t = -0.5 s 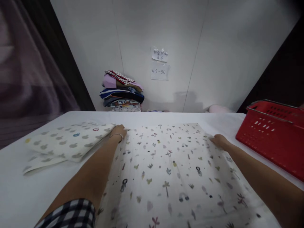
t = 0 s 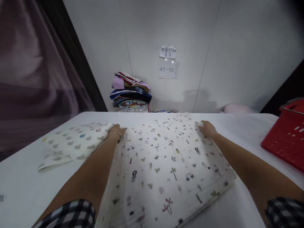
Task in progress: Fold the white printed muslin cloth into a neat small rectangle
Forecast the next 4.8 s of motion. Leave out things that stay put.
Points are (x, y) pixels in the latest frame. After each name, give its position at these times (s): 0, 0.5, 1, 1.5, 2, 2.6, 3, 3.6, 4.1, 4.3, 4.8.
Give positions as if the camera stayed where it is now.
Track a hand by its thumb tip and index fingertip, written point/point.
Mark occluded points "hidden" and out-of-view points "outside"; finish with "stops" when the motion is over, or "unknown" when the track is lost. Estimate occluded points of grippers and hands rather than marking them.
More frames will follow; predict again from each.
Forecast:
white printed muslin cloth: (164, 155) (162, 161) (166, 161) (166, 165) (171, 167) (179, 185) (180, 187) (182, 184) (183, 187) stops
right hand: (200, 127)/(201, 123) outside/(171, 213) (185, 223)/(174, 208) (259, 198)/(249, 182) (232, 198)/(229, 181) outside outside outside outside outside outside

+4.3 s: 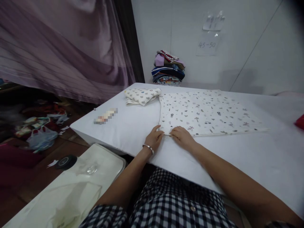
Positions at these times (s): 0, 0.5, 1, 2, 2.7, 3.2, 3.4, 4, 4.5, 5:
left hand: (162, 134)/(164, 134) (168, 138)/(168, 137) (166, 140)/(166, 142) (168, 135)/(167, 136) (168, 132)/(167, 135) (168, 132)/(167, 134) (169, 132)/(167, 134) (170, 135)/(169, 135) (169, 137)/(170, 136) (170, 138)/(171, 135)
right hand: (171, 136)/(169, 135) (170, 131)/(168, 132) (171, 133)/(168, 134) (184, 135)/(179, 131) (199, 135)/(195, 132) (199, 133)/(198, 133) (199, 133)/(198, 134) (205, 137)/(205, 140) stops

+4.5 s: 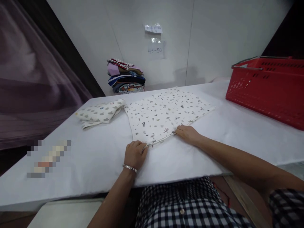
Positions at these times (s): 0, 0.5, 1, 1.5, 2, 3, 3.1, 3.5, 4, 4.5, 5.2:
right hand: (177, 133)/(179, 135) (178, 132)/(177, 134) (197, 120)/(194, 120) (195, 118)/(191, 119) (194, 116)/(193, 119) (195, 115)/(194, 118) (196, 116)/(194, 119) (195, 114)/(193, 117) (195, 119)/(194, 121) (194, 118)/(195, 121) (196, 118)/(197, 120)

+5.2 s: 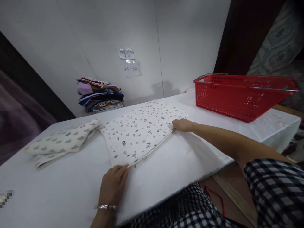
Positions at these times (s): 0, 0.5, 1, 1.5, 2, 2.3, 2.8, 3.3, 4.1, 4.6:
left hand: (127, 170)/(129, 166) (128, 170)/(129, 167) (127, 170)/(129, 167) (128, 170)/(129, 166) (146, 160)/(147, 156) (149, 153)/(148, 152) (147, 152)/(148, 153) (147, 154)/(148, 153) (143, 157)/(148, 152) (144, 156)/(150, 152)
right hand: (175, 128)/(176, 129) (175, 130)/(175, 131) (175, 129)/(176, 130) (178, 131)/(178, 131) (179, 131)/(178, 132) (179, 131)/(177, 132) (179, 131)/(177, 131) (178, 130)/(176, 132) (187, 115)/(183, 115) (187, 112)/(188, 113)

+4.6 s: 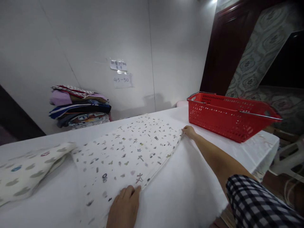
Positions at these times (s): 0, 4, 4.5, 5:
white printed muslin cloth: (129, 149) (155, 147) (155, 148) (154, 150)
left hand: (133, 198)/(141, 189) (76, 167)/(82, 162) (74, 170)/(80, 163) (80, 172)/(89, 166)

